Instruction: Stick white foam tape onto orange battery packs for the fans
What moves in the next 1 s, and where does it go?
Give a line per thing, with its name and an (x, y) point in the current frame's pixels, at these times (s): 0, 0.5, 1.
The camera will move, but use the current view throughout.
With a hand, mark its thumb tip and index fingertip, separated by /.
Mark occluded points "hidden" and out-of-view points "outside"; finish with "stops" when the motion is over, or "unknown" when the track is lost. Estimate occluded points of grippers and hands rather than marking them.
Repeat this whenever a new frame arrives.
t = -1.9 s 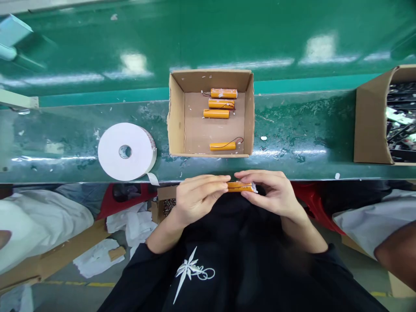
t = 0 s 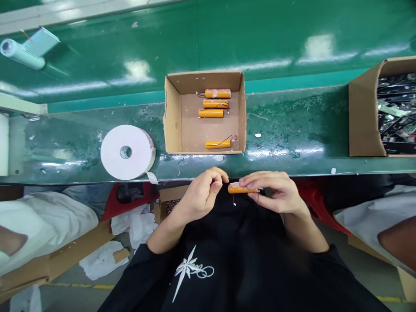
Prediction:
left hand: (221, 181)/(221, 188) (229, 191)/(233, 189) (233, 196)/(234, 195)

